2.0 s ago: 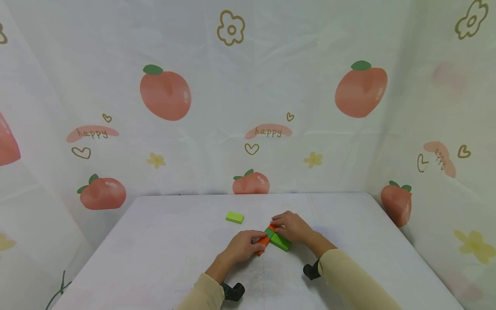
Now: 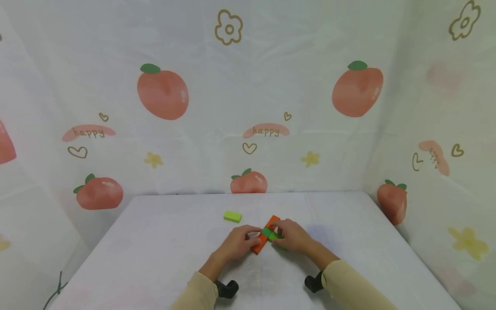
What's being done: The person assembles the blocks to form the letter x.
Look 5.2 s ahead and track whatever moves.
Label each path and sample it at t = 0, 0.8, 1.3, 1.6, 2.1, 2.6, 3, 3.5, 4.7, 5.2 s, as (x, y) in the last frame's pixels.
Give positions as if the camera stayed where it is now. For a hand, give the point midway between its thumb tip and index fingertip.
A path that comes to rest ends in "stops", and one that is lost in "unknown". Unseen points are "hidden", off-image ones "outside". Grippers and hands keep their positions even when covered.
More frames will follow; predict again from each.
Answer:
left hand: (259, 238) (245, 225) (240, 222) (238, 222) (236, 221) stops

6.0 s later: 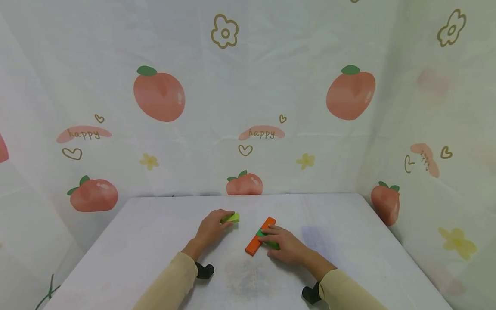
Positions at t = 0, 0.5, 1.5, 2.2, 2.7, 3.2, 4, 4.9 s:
lime green rectangular block: (231, 218) (234, 219) (239, 223) (241, 226) (243, 228) (244, 229) (248, 230) (249, 231)
left hand: (231, 220) (234, 221) (238, 226) (241, 230) (244, 231) (244, 232) (248, 234) (249, 236)

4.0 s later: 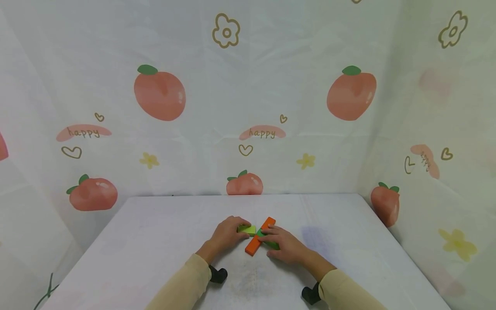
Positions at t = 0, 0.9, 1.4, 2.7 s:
right hand: (261, 249) (260, 249) (260, 249) (265, 238)

